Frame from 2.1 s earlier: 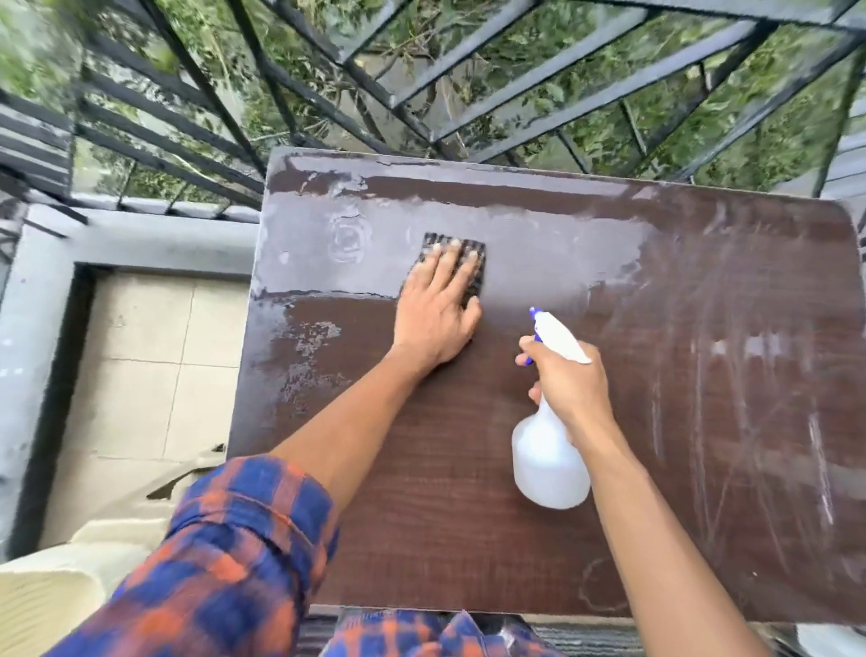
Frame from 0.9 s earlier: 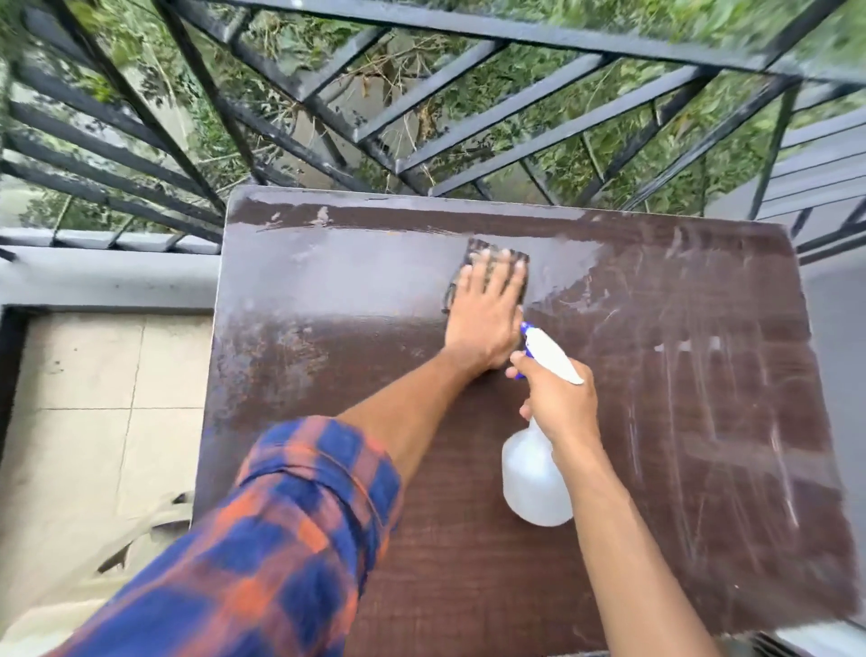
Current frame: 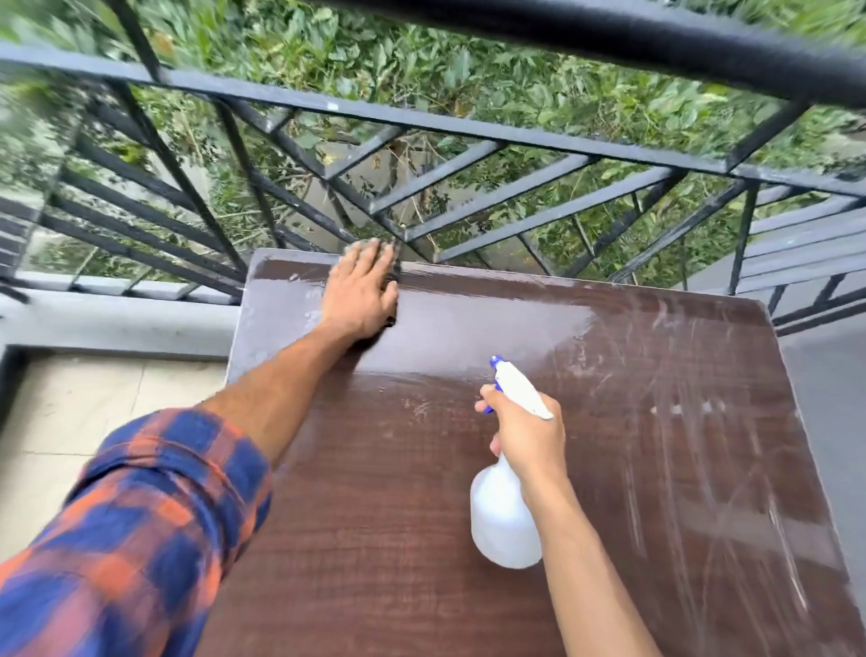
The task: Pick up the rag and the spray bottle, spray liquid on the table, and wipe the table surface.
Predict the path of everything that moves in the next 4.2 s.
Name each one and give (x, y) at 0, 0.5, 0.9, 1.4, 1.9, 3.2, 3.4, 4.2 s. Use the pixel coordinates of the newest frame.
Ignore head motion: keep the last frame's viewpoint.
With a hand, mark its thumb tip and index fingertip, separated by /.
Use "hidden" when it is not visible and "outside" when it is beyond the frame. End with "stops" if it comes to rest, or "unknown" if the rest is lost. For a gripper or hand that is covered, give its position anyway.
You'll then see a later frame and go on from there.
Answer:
dark checkered rag: (368, 275) (268, 296) (335, 290) (540, 364) (296, 330) (259, 453) (218, 507) (466, 585)
white spray bottle with blue nozzle: (509, 482) (464, 500) (493, 504) (584, 556) (511, 544) (531, 649) outside outside
left hand: (393, 282)/(385, 249) (296, 302)/(262, 273) (373, 293)/(348, 260) (558, 410)/(562, 374) (321, 351)/(301, 316) (286, 472)/(262, 434) (268, 511)/(221, 489) (469, 642)/(484, 584)
right hand: (487, 390)/(482, 407) (433, 413)/(431, 435) (467, 415)/(464, 433) (574, 456)/(568, 461) (490, 446)/(484, 460) (495, 541)/(491, 557) (488, 566)/(483, 583) (559, 645)/(557, 656)

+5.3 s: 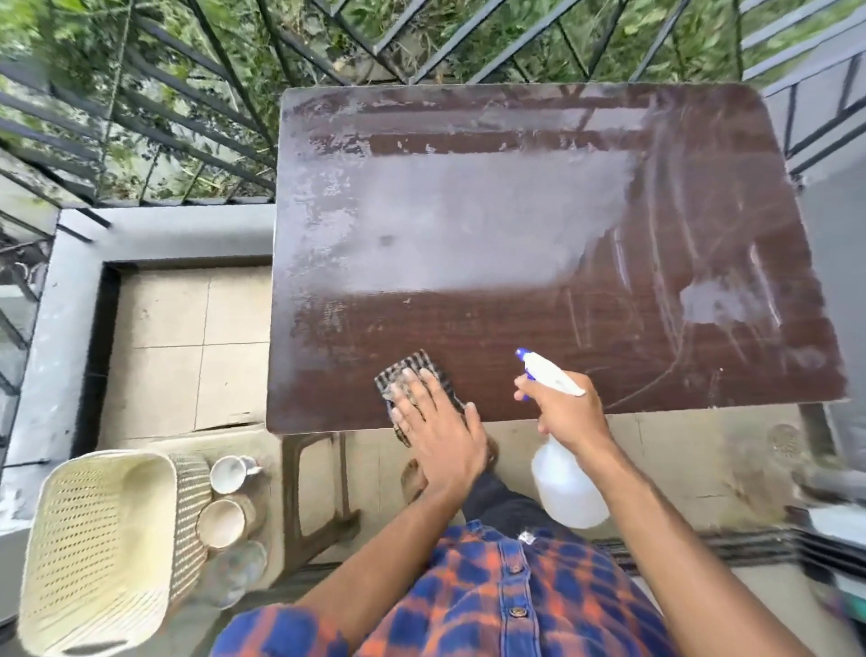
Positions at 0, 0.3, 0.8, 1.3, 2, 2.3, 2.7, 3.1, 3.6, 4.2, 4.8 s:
dark checkered rag: (413, 386) (452, 387) (472, 394) (497, 397) (511, 389) stops
white spray bottle with blue nozzle: (566, 454) (628, 495) (680, 502) (737, 506) (818, 510) (846, 521) (719, 479) (795, 464) (735, 450) (810, 425) (719, 402)
left hand: (472, 412)/(426, 378) (491, 428)/(460, 379) (516, 437)/(458, 367) (505, 447)/(495, 372) (525, 443)/(511, 369) (529, 442)/(512, 367) (530, 440)/(515, 364) (532, 439)/(514, 365) (533, 442)/(514, 365) (531, 438)/(513, 365) (532, 434)/(515, 360)
right hand: (522, 381)/(521, 393) (589, 414)/(585, 422) (622, 431)/(625, 444) (688, 424)/(697, 457) (826, 423)/(807, 448) (856, 424)/(844, 461) (670, 392)/(681, 431) (811, 376)/(793, 397) (696, 366)/(692, 390) (858, 344)/(823, 364) (724, 315)/(703, 341)

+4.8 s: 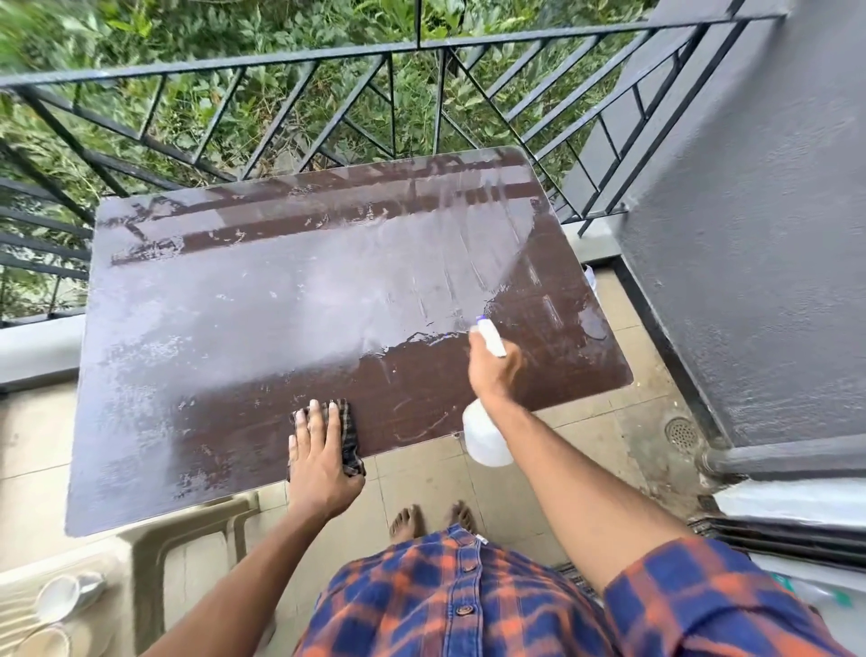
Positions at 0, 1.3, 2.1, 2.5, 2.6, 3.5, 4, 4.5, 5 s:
dark checkered rag: (333, 432) (608, 361) (473, 410) (386, 433) (385, 425) (510, 329) (590, 303) (567, 273) (373, 306)
white spray bottle with blue nozzle: (489, 406) (673, 450) (658, 436) (588, 437) (568, 429) (626, 409) (674, 357) (643, 336) (544, 350)
left hand: (356, 476)/(327, 407) (628, 375)/(609, 346) (489, 435)/(472, 399) (401, 437)/(366, 418) (398, 428)/(365, 409) (530, 334)/(506, 308) (612, 310)/(596, 290) (581, 280)/(570, 260) (386, 308)/(368, 287)
right hand: (471, 330)/(468, 355) (646, 384)/(644, 401) (611, 377)/(625, 399) (532, 376)/(544, 406) (511, 374)/(526, 402) (585, 342)/(584, 360) (640, 299)/(634, 319) (611, 277)/(606, 292) (506, 295)/(507, 309)

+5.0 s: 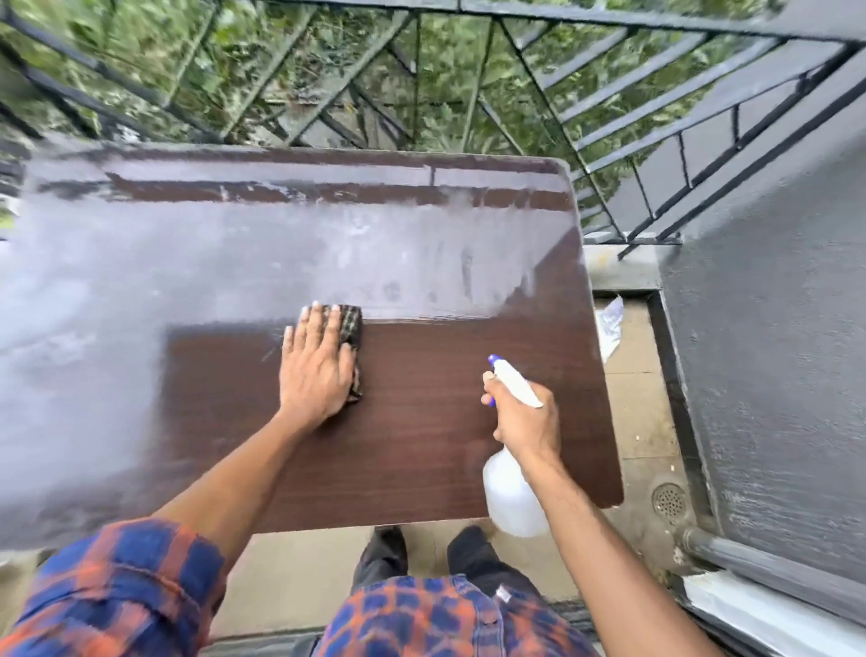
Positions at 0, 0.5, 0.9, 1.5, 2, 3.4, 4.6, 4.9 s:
dark checkered rag: (332, 341) (284, 331) (358, 278) (552, 287) (576, 261) (294, 201) (549, 178) (562, 192)
white spray bottle with blue nozzle: (516, 463) (463, 447) (524, 417) (621, 382) (608, 350) (420, 293) (604, 331) (610, 335)
left hand: (345, 349)/(333, 314) (300, 334)/(269, 311) (375, 282)/(345, 259) (570, 302)/(564, 270) (594, 274)/(592, 248) (312, 200)/(291, 173) (574, 180)/(560, 155) (586, 198)/(579, 175)
right hand: (489, 377)/(485, 394) (427, 363)/(427, 380) (492, 339)/(492, 363) (600, 306)/(594, 324) (598, 278)/(592, 286) (392, 218)/(390, 233) (597, 263)/(589, 277) (603, 266)/(596, 283)

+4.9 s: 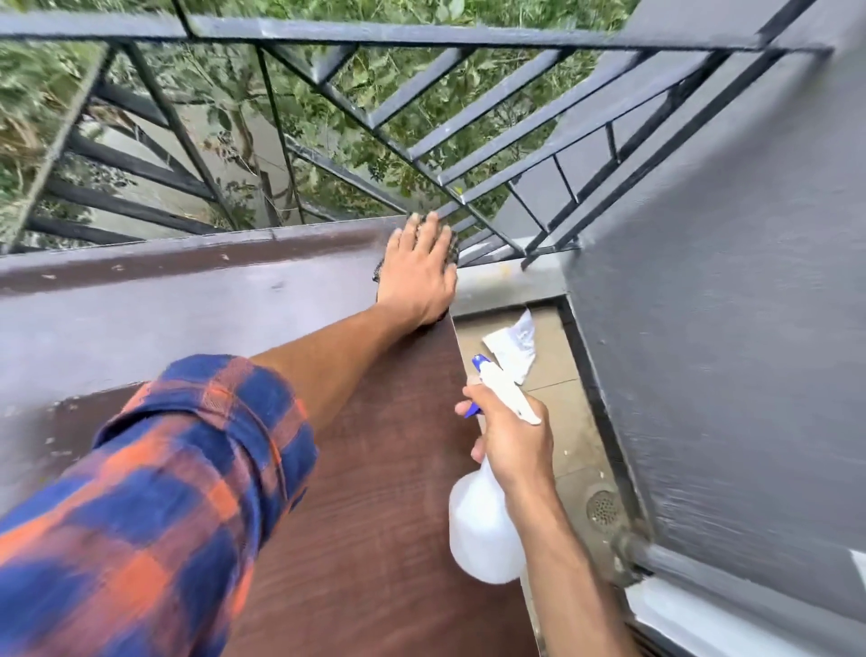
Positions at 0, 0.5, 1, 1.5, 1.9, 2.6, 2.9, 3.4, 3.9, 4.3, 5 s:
dark checkered rag: (422, 257) (404, 287) (59, 331) (53, 418) (387, 385) (339, 462) (52, 557) outside (307, 568) (463, 515) (464, 614)
white spray bottle with blue nozzle: (489, 492) (444, 533) (311, 561) (289, 637) (474, 612) (492, 654) outside outside outside outside outside
left hand: (450, 265)/(440, 231) (421, 295)/(420, 259) (68, 331)/(40, 296) (90, 419)/(34, 397) (418, 407)/(394, 361) (362, 481)/(343, 431) (78, 562)/(32, 532) outside (348, 582)/(304, 535) (494, 539)/(473, 483) outside/(504, 613)
right hand: (471, 385)/(465, 410) (428, 411)/(421, 419) (273, 430)/(267, 445) (242, 502)/(235, 522) (439, 484)/(433, 500) (437, 532)/(433, 545) (314, 594)/(316, 619) outside outside outside outside

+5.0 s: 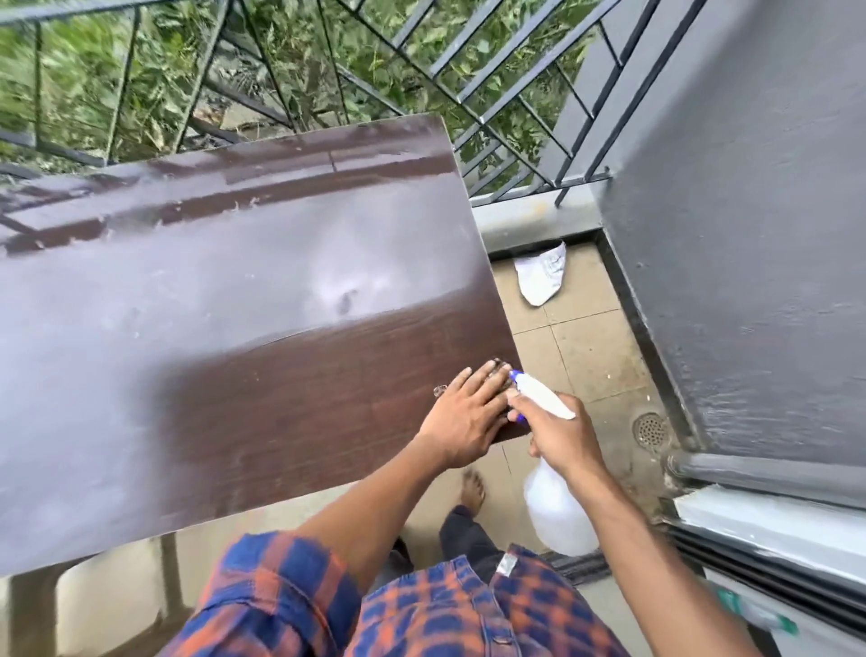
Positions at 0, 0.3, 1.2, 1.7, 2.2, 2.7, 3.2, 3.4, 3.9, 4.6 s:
dark checkered rag: (476, 386) (361, 396) (308, 443) (505, 406) (480, 319) (440, 166) (410, 130) (332, 144) (181, 191) (384, 214)
white spray bottle with blue nozzle: (556, 478) (476, 510) (491, 534) (591, 468) (555, 377) (489, 246) (456, 208) (432, 218) (374, 239) (453, 305)
left hand: (504, 417)/(509, 389) (371, 418)/(369, 381) (348, 450)/(303, 433) (535, 437)/(531, 396) (505, 331)/(501, 303) (459, 170)/(455, 146) (429, 129)/(420, 108) (341, 133)/(330, 117) (191, 184)/(160, 172) (401, 227)/(401, 203)
right hand: (514, 395)/(514, 415) (423, 425)/(427, 445) (431, 452)/(445, 478) (545, 386)/(544, 397) (509, 302)/(509, 319) (449, 176)/(456, 189) (413, 144)/(416, 161) (388, 167)/(391, 183) (323, 186)/(330, 198) (422, 240)/(420, 252)

